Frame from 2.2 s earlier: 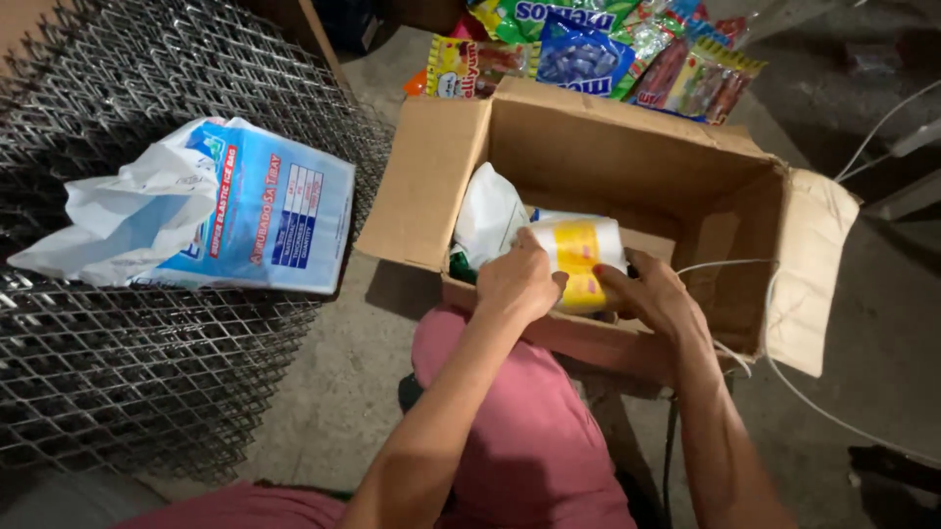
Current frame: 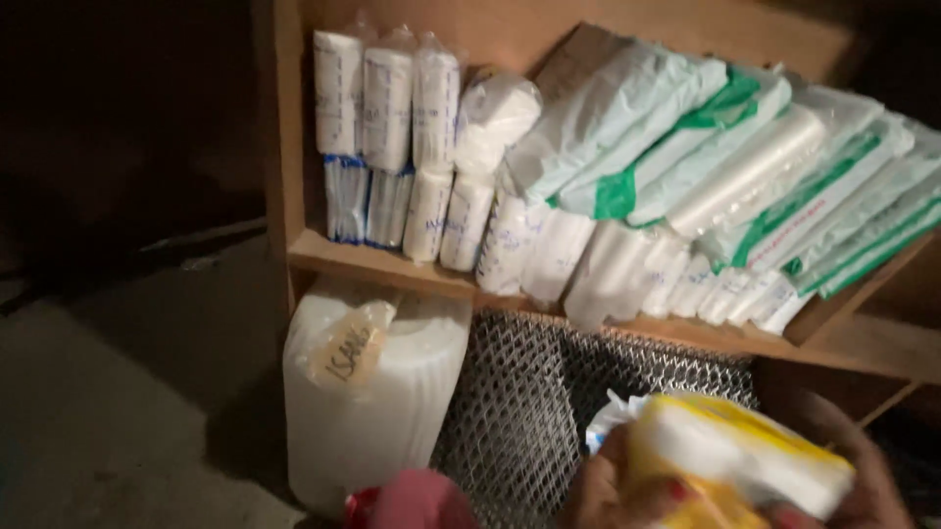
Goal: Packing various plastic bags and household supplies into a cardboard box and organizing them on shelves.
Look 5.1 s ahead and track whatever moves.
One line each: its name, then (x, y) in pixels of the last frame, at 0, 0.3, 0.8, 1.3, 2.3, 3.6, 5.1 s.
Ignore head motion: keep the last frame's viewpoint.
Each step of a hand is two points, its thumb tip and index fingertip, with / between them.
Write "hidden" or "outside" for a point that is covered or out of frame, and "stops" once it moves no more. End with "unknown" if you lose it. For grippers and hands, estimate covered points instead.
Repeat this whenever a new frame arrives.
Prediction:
white plastic bag pack with yellow band: (728, 467) (582, 301) (540, 60) (549, 87) hidden hidden (488, 101)
right hand: (782, 519)/(797, 425) (647, 354)/(675, 285) (564, 72)/(608, 38) (570, 82)/(599, 68) (664, 425)/(697, 380) outside unknown

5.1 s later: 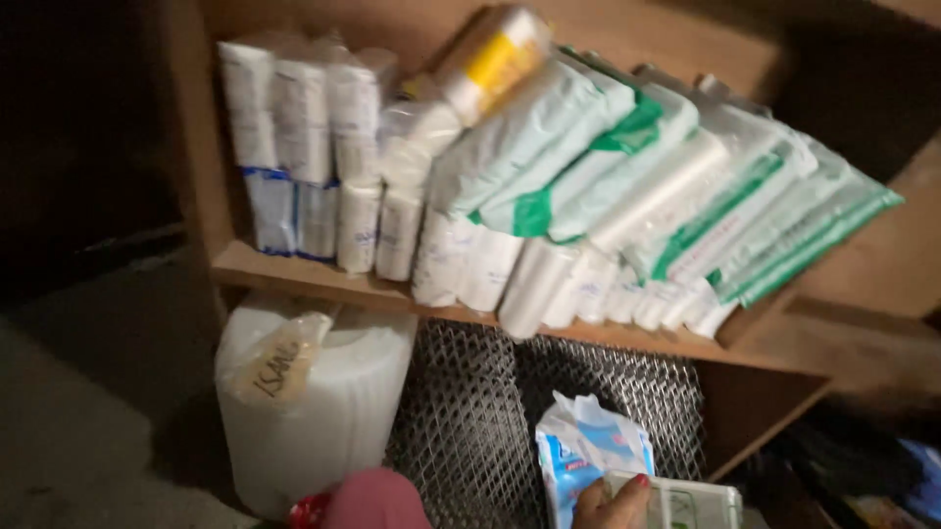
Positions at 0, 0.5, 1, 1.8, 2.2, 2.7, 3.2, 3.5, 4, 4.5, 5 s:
small clear bag pack with green print: (679, 506) (553, 335) (432, 77) (396, 51) (406, 49) hidden hidden hidden hidden hidden hidden
left hand: (634, 478)/(636, 464) (530, 419)/(506, 354) (423, 147)/(391, 97) (427, 169)/(416, 113) (445, 141)/(416, 88) (458, 314)/(459, 297) outside outside outside stops

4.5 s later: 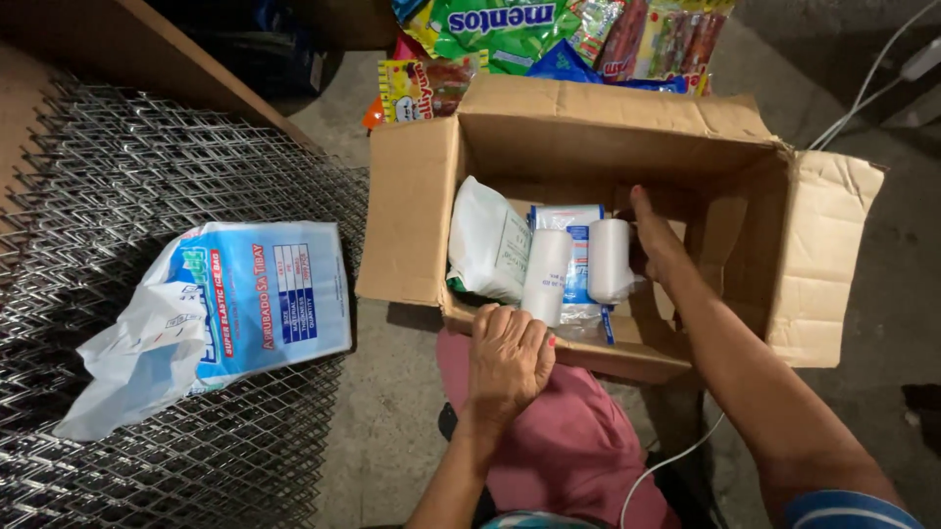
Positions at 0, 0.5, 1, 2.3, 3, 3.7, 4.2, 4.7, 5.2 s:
white plastic bag roll: (609, 260) (630, 284) (704, 251) stops
white plastic bag roll with blue print: (545, 275) (545, 275) (546, 283) (636, 288) stops
left hand: (554, 337)/(539, 336) (555, 336)/(540, 335) (552, 339)/(539, 337) (559, 253)/(555, 258) (557, 249)/(561, 247) (563, 251)/(564, 255) (565, 252)/(566, 256) (554, 250)/(555, 257) (545, 253)/(554, 251)
right hand: (635, 189)/(614, 214) (597, 250)/(620, 237) (532, 278)/(552, 228) (573, 227)/(585, 202) (595, 242)/(608, 207) (594, 235)/(611, 231) (581, 237)/(603, 223) (580, 238)/(602, 216) (588, 221)/(588, 212)

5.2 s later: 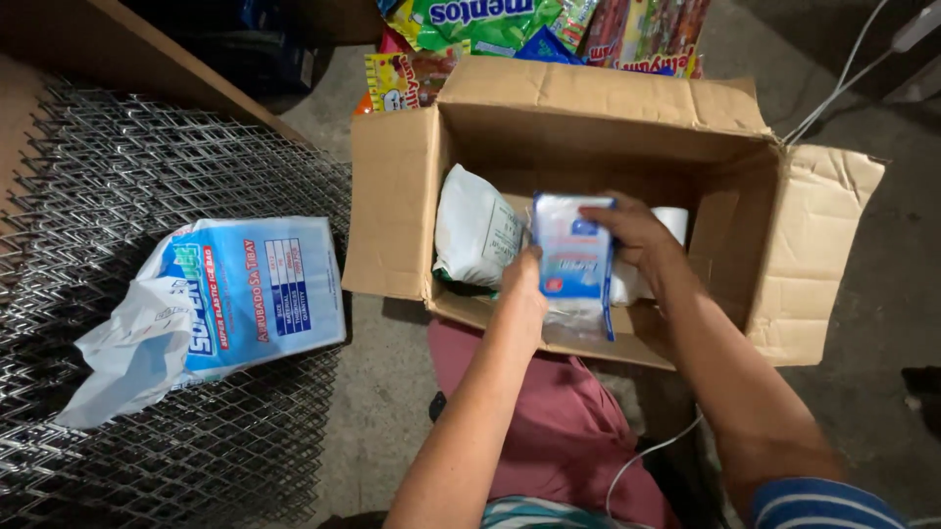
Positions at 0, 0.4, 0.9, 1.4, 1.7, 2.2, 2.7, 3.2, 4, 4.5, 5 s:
blue and white ice bag pack: (573, 262) (595, 245) (649, 260) stops
bundle of blue and white ice bag packs: hidden (542, 242) (567, 254) (570, 261) (570, 264) (521, 234) outside hidden hidden hidden hidden
left hand: (539, 245)/(548, 244) (563, 265)/(560, 261) (540, 243)/(550, 244) (532, 248)/(543, 249) (526, 249)/(540, 248) (461, 262)/(488, 239) outside unknown
right hand: (582, 213)/(583, 204) (597, 213)/(594, 196) (583, 218)/(598, 185) (553, 240)/(592, 210) (564, 261)/(580, 210) (554, 226)/(567, 182) outside unknown

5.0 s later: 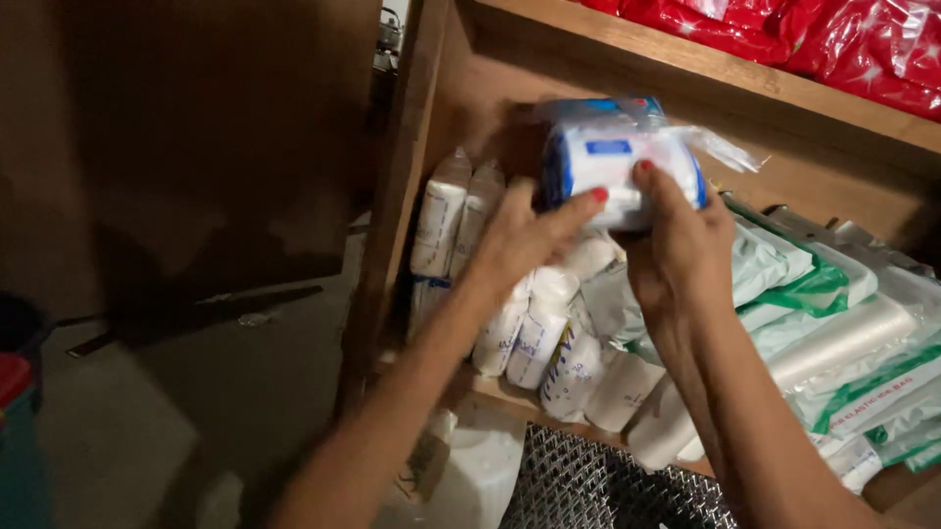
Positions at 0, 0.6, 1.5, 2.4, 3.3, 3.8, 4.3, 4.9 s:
bundle of blue and white ice bag packs: (620, 165) (590, 182) (582, 172) (587, 149) (591, 146) hidden hidden hidden
left hand: (593, 202)/(565, 195) (582, 256)/(558, 176) (598, 218)/(608, 153) (615, 187)/(619, 133) (617, 224)/(617, 171) outside outside outside
right hand: (641, 169)/(651, 146) (589, 183)/(615, 175) (603, 213)/(628, 177) (630, 225)/(653, 172) (631, 237)/(658, 179) outside/(833, 528) outside outside

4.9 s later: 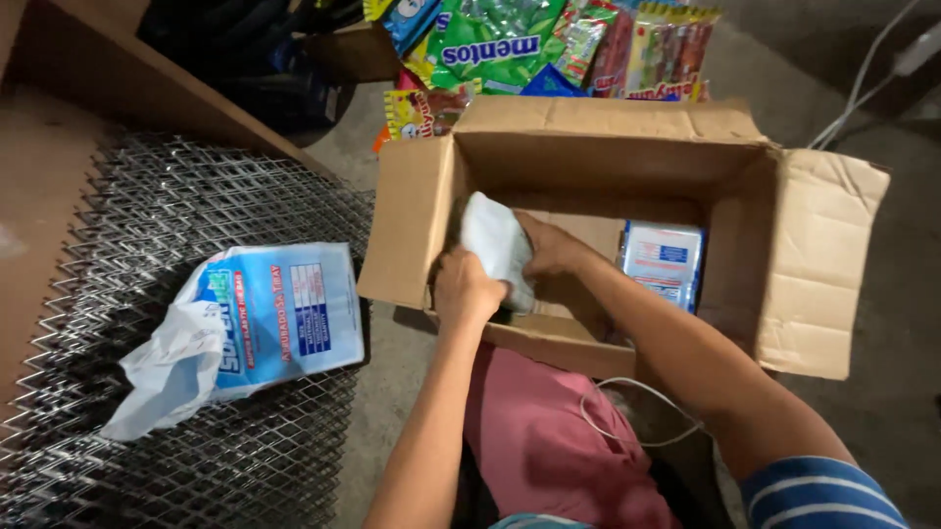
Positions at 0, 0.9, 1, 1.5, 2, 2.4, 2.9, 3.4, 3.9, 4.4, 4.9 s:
white and green Calypso bag package: (497, 250) (496, 230) (476, 231) (227, 436) outside outside hidden hidden hidden hidden hidden
left hand: (497, 284)/(460, 253) (476, 266)/(466, 217) (451, 273)/(441, 215) outside/(146, 494) outside outside unknown
right hand: (520, 273)/(510, 209) (572, 184)/(518, 185) (547, 202)/(492, 182) (300, 300)/(278, 303) outside outside unknown

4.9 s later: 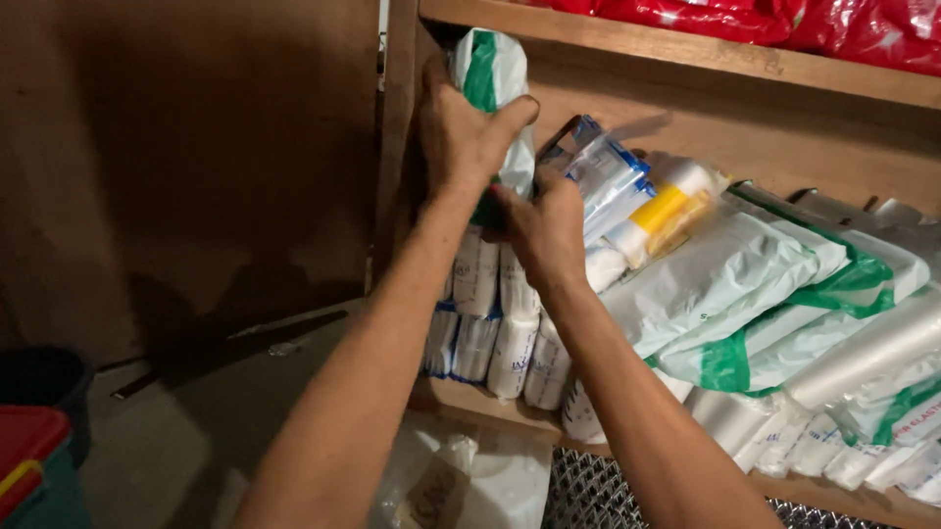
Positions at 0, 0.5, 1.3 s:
white and green Calypso bag package: (493, 118) (476, 96) (495, 120)
left hand: (531, 105)/(465, 72) (482, 147)/(437, 107) (519, 226)/(527, 194)
right hand: (494, 187)/(503, 188) (500, 194)/(504, 154) (506, 294)/(505, 238)

